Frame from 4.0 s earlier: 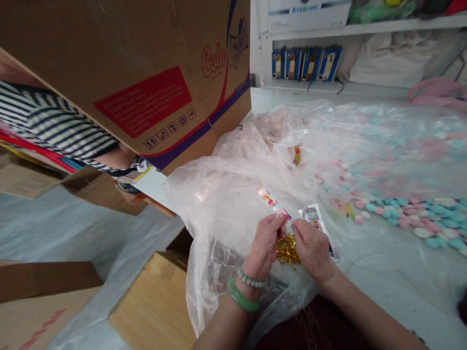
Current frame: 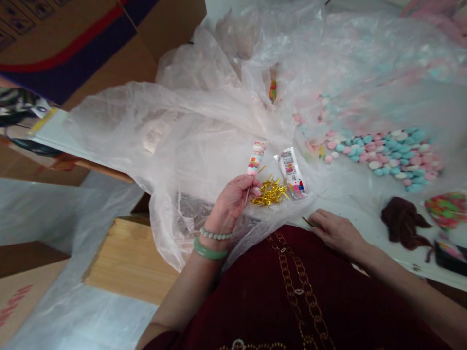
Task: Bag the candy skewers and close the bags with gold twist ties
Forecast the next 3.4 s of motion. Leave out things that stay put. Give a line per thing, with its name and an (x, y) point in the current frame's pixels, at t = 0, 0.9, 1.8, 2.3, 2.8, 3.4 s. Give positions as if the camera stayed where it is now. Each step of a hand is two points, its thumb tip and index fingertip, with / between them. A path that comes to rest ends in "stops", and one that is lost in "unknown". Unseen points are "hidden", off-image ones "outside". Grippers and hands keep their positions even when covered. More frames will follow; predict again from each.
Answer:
bagged candy skewer: (255, 161) (252, 164) (264, 160) (261, 160) (281, 210) (280, 153)
gold twist tie: (259, 172) (254, 184) (258, 175) (257, 176) (258, 209) (253, 154)
left hand: (255, 179)/(256, 182) (256, 181)/(255, 190) (263, 173)/(259, 187) (261, 171)/(258, 187) (266, 208)/(257, 213) (241, 156)/(242, 156)
right hand: (315, 225)/(314, 229) (259, 182)/(254, 182) (264, 176)/(259, 181) (259, 178)/(262, 175) (262, 206)/(264, 210) (259, 154)/(259, 170)

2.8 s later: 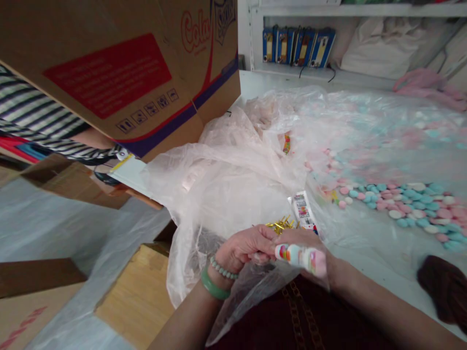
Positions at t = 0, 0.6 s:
bagged candy skewer: (296, 256) (293, 202)
gold twist tie: (273, 252) (271, 202)
left hand: (281, 253)/(273, 257) (261, 202)/(261, 199)
right hand: (277, 250)/(279, 254) (275, 203)/(275, 215)

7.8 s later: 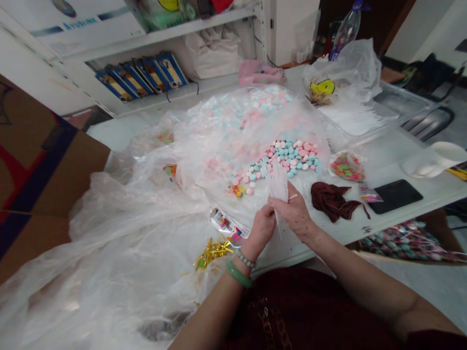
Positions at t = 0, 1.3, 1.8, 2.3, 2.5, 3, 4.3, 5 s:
bundle of white sticks: (279, 191) hidden (315, 198) (345, 184) (337, 188) (333, 201) (316, 197) (339, 182)
rubber band: (293, 197) (268, 214) (290, 205) (301, 200) stops
dark brown cloth: (333, 201) (333, 201) (333, 201) (338, 185) (343, 188) (347, 193) stops
left hand: (279, 213)/(285, 212) (294, 234)/(296, 209) (287, 213)/(293, 209) (272, 203)/(274, 206) (271, 203)/(270, 206) (270, 204)/(270, 206) (261, 227)/(266, 225) (245, 243)/(250, 242)

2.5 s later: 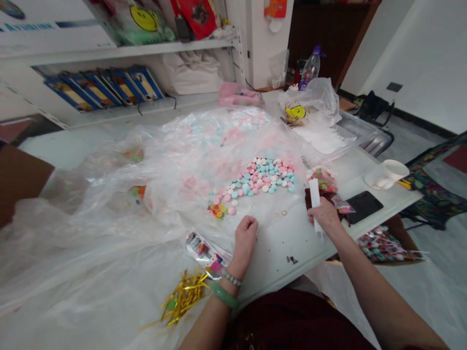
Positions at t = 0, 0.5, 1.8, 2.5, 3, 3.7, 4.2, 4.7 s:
bundle of white sticks: (316, 202) (314, 215) (299, 212) (317, 198) (273, 251) (233, 274) (243, 263) (234, 276)
single white skewer stick: hidden hidden hidden (222, 302) (239, 262) (218, 281) (227, 287) (216, 289)
left hand: (255, 223)/(255, 227) (255, 224)/(255, 226) (246, 253)/(252, 250) (229, 275)/(234, 273) (229, 275)/(236, 269) (209, 260)/(208, 242) (207, 259)/(215, 261) (206, 256)/(208, 269)
right hand: (308, 212)/(309, 206) (311, 229)/(309, 221) (304, 209)/(305, 210) (305, 203)/(304, 202) (255, 260)/(255, 262) (223, 287)/(233, 290) (226, 273)/(232, 266) (218, 287)/(227, 285)

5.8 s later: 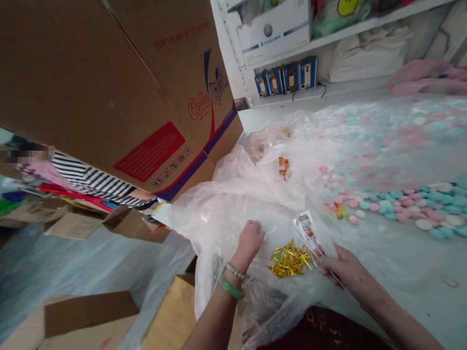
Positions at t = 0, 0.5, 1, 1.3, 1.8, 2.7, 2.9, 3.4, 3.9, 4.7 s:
bundle of white sticks: (326, 248) (289, 180) (309, 208) (417, 252) (416, 254) (427, 261) (426, 263) (419, 265) (395, 262) (377, 246)
single white skewer stick: hidden hidden hidden hidden (401, 253) (409, 263) (406, 263) (406, 268) (378, 255) hidden
pale pink marshmallow: hidden hidden hidden (347, 213) (347, 213) hidden hidden (344, 219) (341, 226) (355, 235)
large translucent plastic bag: (233, 224) (225, 213) (230, 217) (234, 209) stops
left hand: (260, 233)/(262, 231) (246, 207)/(245, 203) (257, 205)/(255, 203) (348, 231)/(354, 234) (354, 228)/(352, 230) (361, 220)/(362, 220) (362, 230)/(364, 232) (364, 223)/(363, 217) (360, 221)/(359, 217) (366, 238)/(372, 242)
right hand: (315, 259)/(319, 265) (290, 186)/(288, 186) (310, 225)/(309, 224) (391, 247)/(395, 252) (393, 247)/(394, 253) (403, 261)/(404, 259) (404, 263)/(404, 261) (394, 256)/(397, 261) (377, 255)/(376, 256) (368, 245)/(365, 250)

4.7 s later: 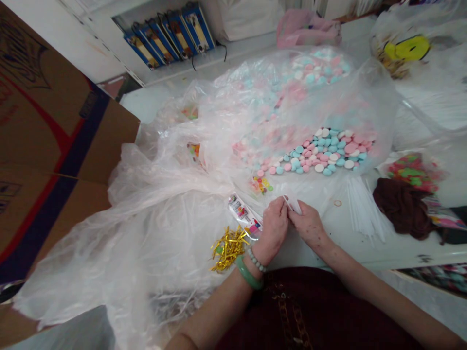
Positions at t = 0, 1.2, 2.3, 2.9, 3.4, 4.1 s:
bundle of white sticks: (295, 207) (308, 210) (308, 206) (304, 212) stops
single white skewer stick: hidden (306, 219) (307, 220) (296, 216) (295, 219) (297, 220)
pale pink marshmallow: (285, 199) (293, 204) (292, 205) (283, 207) (283, 213) (286, 208)
small gummy candy: hidden hidden (262, 181) (272, 193) (273, 202) (281, 200)
left hand: (286, 204)/(291, 204) (253, 200)/(254, 203) (268, 190)/(268, 191) (274, 190)/(271, 197) (276, 200)/(271, 204) (286, 196)/(282, 208)
right hand: (288, 210)/(288, 214) (295, 208)/(301, 213) (295, 207)/(300, 213) (295, 216)/(296, 218) (294, 220)/(294, 224) (291, 213)/(293, 219)

